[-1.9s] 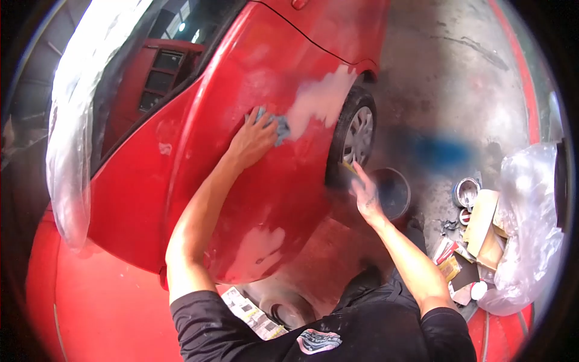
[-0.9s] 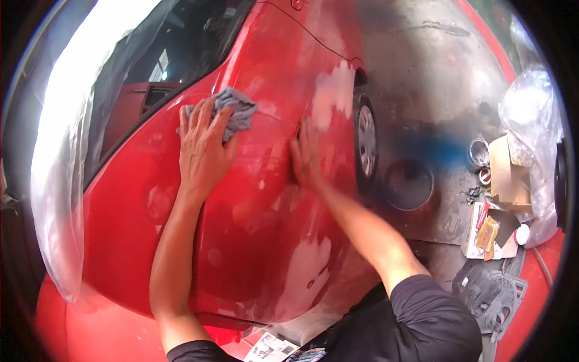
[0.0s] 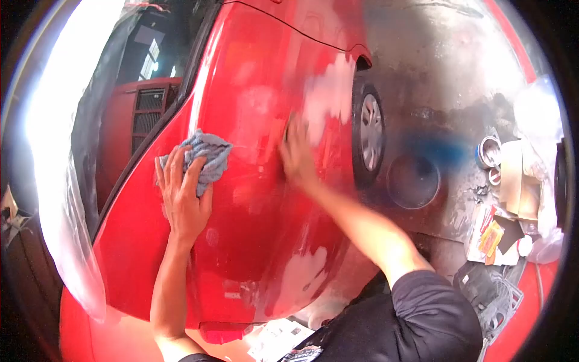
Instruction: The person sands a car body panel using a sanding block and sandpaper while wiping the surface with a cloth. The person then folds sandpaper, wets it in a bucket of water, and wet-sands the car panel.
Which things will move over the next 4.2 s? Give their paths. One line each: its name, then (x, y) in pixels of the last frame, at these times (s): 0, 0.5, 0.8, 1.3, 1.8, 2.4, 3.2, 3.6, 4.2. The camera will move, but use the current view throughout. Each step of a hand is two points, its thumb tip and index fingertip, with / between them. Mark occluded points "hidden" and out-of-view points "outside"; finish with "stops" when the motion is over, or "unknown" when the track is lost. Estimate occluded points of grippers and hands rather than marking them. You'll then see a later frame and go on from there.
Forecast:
dark grey sandpaper: (290, 127) (298, 115) (303, 64) (300, 70) (316, 53) (319, 120) (317, 95) (305, 89) (302, 200)
right hand: (281, 140)/(292, 116) (286, 125)/(299, 100) (295, 73)/(303, 57) (297, 81)/(302, 61) (308, 65)/(314, 52) (305, 135)/(316, 113) (300, 115)/(311, 96) (289, 103)/(300, 85) (290, 219)/(300, 197)

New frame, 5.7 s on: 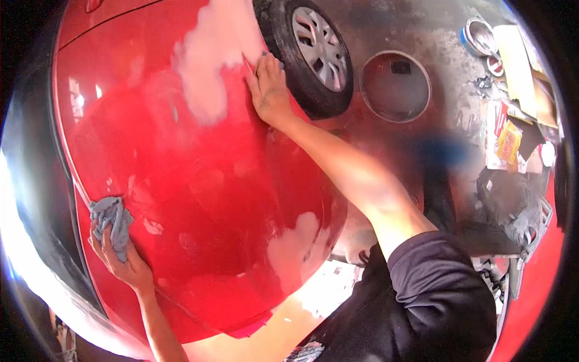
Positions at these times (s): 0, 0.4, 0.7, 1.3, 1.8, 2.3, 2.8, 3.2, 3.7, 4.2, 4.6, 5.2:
blue-grey cloth: (112, 224) (112, 222) (113, 223) (112, 224) (113, 225) (112, 225) (109, 209) (104, 204) (93, 169) (97, 178) (97, 180) (93, 175)
dark grey sandpaper: (270, 62) (277, 78) (297, 102) (295, 133) (264, 71) (245, 32) (257, 49) (229, 30) (176, 0) outside outside outside
left hand: (122, 239)/(108, 225) (123, 238)/(108, 223) (122, 237)/(107, 222) (121, 239)/(105, 223) (123, 240)/(107, 225) (123, 240)/(108, 223) (115, 229)/(102, 210) (111, 231)/(99, 212) (96, 183)/(87, 171) (102, 190)/(94, 182) (102, 188)/(95, 181) (101, 185)/(91, 175)
right hand: (252, 85)/(268, 61) (265, 112)/(280, 85) (280, 115)/(295, 94) (281, 148)/(291, 122) (255, 93)/(261, 66) (234, 47)/(242, 26) (247, 73)/(255, 52) (214, 40)/(223, 23) (169, 26)/(169, 6) (196, 4)/outside (184, 5)/outside (211, 1)/outside

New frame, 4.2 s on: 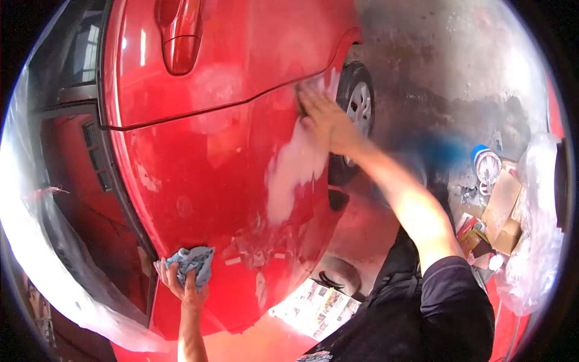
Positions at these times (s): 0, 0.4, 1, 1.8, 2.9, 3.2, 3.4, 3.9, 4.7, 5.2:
blue-grey cloth: (192, 265) (192, 266) (191, 266) (172, 210) stops
dark grey sandpaper: (308, 93) (299, 91) (320, 91) (344, 87) (346, 87) (343, 85) (340, 84) (340, 84) (332, 90) (292, 113)
left hand: (202, 277)/(192, 269) (202, 275)/(192, 268) (204, 276)/(192, 267) (185, 231)/(168, 214) (182, 230)/(170, 214) (185, 231)/(171, 214) (185, 233)/(169, 215) (185, 235)/(168, 219) (184, 234)/(168, 216) (181, 227)/(171, 215)
right hand: (302, 121)/(300, 91) (294, 123)/(290, 91) (313, 117)/(315, 91) (345, 92)/(348, 86) (341, 67)/(341, 65) (339, 63)/(336, 63) (334, 62)/(332, 63) (339, 58)/(337, 59) (332, 65)/(330, 69) (290, 83)/(288, 86)

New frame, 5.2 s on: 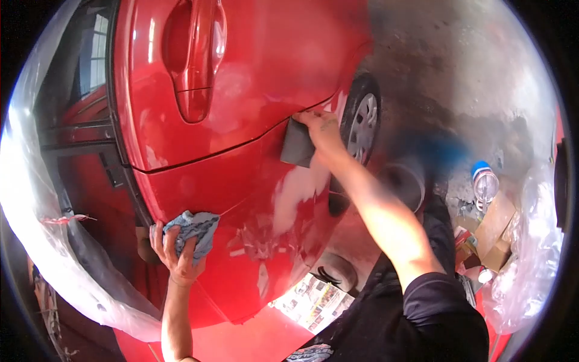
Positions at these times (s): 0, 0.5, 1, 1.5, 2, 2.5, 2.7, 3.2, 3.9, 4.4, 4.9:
dark grey sandpaper: (298, 144) (299, 144) (312, 137) (352, 104) (365, 68) (352, 98) (359, 96) (345, 107) (346, 102) (350, 86) (362, 57)
right hand: (297, 115)/(295, 117) (294, 115)/(292, 117) (306, 109)/(305, 110) (344, 86)/(342, 86) (358, 53)/(355, 53) (349, 96)/(352, 92) (356, 101)/(362, 88) (338, 116)/(349, 97) (335, 113)/(348, 96) (340, 96)/(348, 80) (349, 61)/(354, 53)

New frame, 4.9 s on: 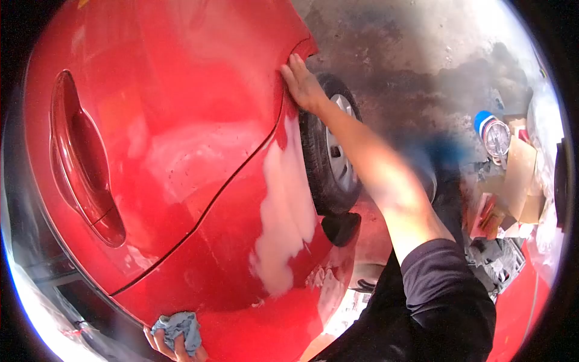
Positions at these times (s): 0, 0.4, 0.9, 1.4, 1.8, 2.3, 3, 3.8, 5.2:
dark grey sandpaper: (294, 63) (292, 64) (291, 105) (292, 95) (291, 158) (286, 155) (313, 227) (308, 207) (298, 276)
right hand: (280, 77)/(285, 63) (280, 83)/(287, 60) (280, 129)/(292, 101) (283, 116)/(290, 90) (277, 190)/(288, 153) (275, 186)/(286, 153) (296, 240)/(308, 215) (292, 231)/(304, 201) (280, 287)/(285, 269)

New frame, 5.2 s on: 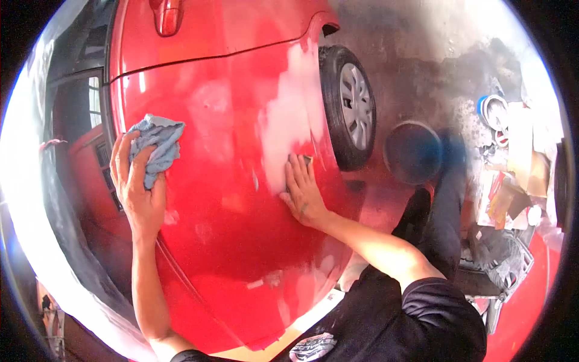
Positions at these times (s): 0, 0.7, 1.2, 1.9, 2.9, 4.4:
blue-grey cloth: (157, 145) (155, 145) (155, 145) (156, 144) (154, 147) (216, 299)
dark grey sandpaper: (303, 163) (293, 85) (301, 112) (293, 51) (271, 128) (277, 244)
left hand: (154, 170)/(149, 147) (152, 172)/(148, 147) (151, 172)/(149, 146) (154, 173)/(151, 150) (153, 177)/(148, 153) (223, 310)/(217, 305)
right hand: (281, 179)/(290, 150) (270, 102)/(288, 75) (276, 129)/(295, 103) (272, 60)/(288, 43) (252, 157)/(260, 126) (264, 266)/(265, 243)

